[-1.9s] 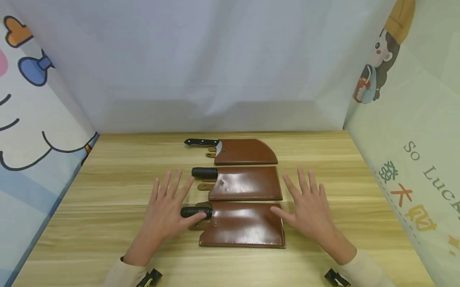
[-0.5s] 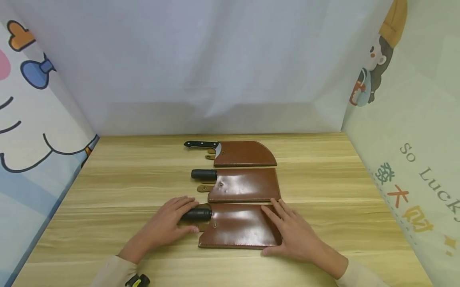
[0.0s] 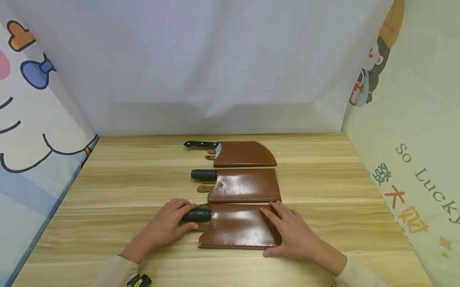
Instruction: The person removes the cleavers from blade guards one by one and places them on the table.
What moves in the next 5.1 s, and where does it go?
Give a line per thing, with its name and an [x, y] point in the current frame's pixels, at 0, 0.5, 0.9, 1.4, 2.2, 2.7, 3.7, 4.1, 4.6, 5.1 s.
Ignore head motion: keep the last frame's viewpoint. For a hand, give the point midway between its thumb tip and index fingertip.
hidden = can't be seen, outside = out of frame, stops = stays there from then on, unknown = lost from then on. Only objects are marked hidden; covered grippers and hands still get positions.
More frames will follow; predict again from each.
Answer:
large brown leather blade guard: [243, 226] [243, 227] [243, 227] [242, 223] [243, 221] [249, 222] [262, 222] [265, 221] stops
left hand: [199, 211] [198, 210] [197, 210] [196, 206] [197, 205] [194, 205] [182, 204] [178, 205] [171, 199] [169, 201]
right hand: [257, 224] [258, 223] [258, 223] [263, 219] [266, 218] [269, 219] [282, 218] [284, 218] stops

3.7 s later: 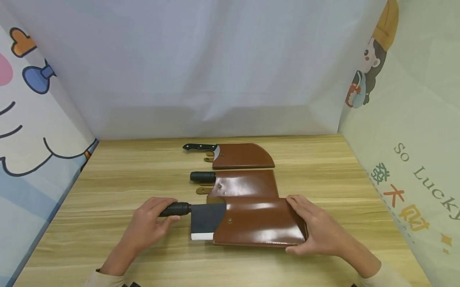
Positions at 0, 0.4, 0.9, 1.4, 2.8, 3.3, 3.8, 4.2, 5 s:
large black-bladed cleaver: [199, 218] [198, 220] [192, 215] [191, 216] [188, 219] [180, 221] [176, 227] [178, 228] [179, 232]
large brown leather blade guard: [261, 222] [264, 222] [265, 220] [268, 221] [279, 227] [285, 228] [289, 232] stops
left hand: [180, 206] [176, 206] [169, 200] [167, 202] [158, 203] [148, 207] [146, 213] [148, 213] [151, 218]
right hand: [280, 218] [283, 218] [282, 216] [285, 218] [295, 223] [303, 226] [306, 229] [307, 230] [303, 229]

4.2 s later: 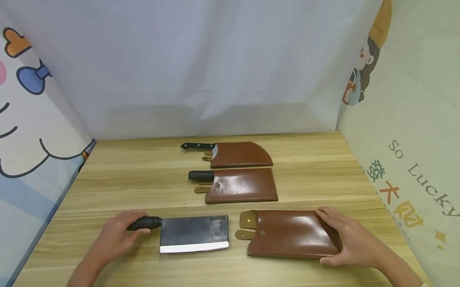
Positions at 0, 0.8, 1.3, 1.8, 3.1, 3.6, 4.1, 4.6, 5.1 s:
left hand: [152, 218] [155, 223] [154, 222] [164, 195] [202, 174] stops
right hand: [309, 229] [305, 228] [304, 228] [291, 203] [253, 182] stops

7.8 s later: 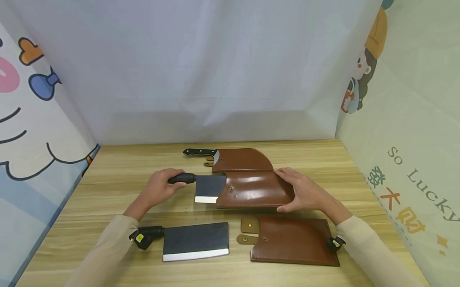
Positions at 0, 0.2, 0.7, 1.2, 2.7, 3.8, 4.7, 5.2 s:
black-bladed cleaver: [203, 186] [202, 185] [199, 186] [197, 187] [190, 193] [193, 202] stops
rectangular brown leather blade guard: [257, 189] [258, 189] [259, 188] [263, 189] [280, 191] [286, 196] [283, 198] [283, 198]
left hand: [186, 177] [185, 176] [178, 176] [173, 176] [162, 182] [168, 193] [175, 170] [185, 158]
right hand: [271, 187] [272, 186] [273, 186] [277, 187] [295, 190] [298, 193] [289, 178] [269, 161]

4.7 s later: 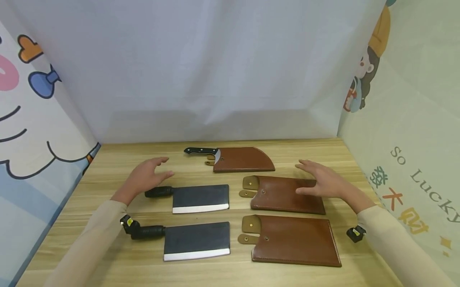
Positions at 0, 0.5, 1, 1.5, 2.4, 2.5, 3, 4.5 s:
left hand: [173, 164] [183, 153] [191, 150] [195, 150] [192, 148] [192, 147] [193, 147] [190, 150]
right hand: [289, 176] [269, 158] [261, 159] [255, 160] [256, 160] [257, 159] [259, 159] [261, 163]

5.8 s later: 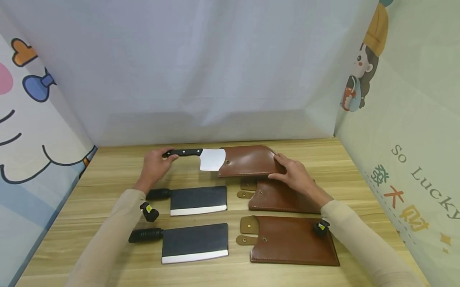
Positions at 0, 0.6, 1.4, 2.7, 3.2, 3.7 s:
silver cleaver with riveted handle: [207, 159] [205, 159] [204, 162] [199, 158] [195, 164] [194, 168]
curved brown leather blade guard: [251, 161] [253, 160] [259, 163] [272, 160] [279, 157] [281, 159]
left hand: [178, 152] [174, 151] [170, 156] [159, 154] [155, 158] [155, 161]
right hand: [266, 164] [269, 163] [276, 166] [289, 162] [294, 161] [296, 161]

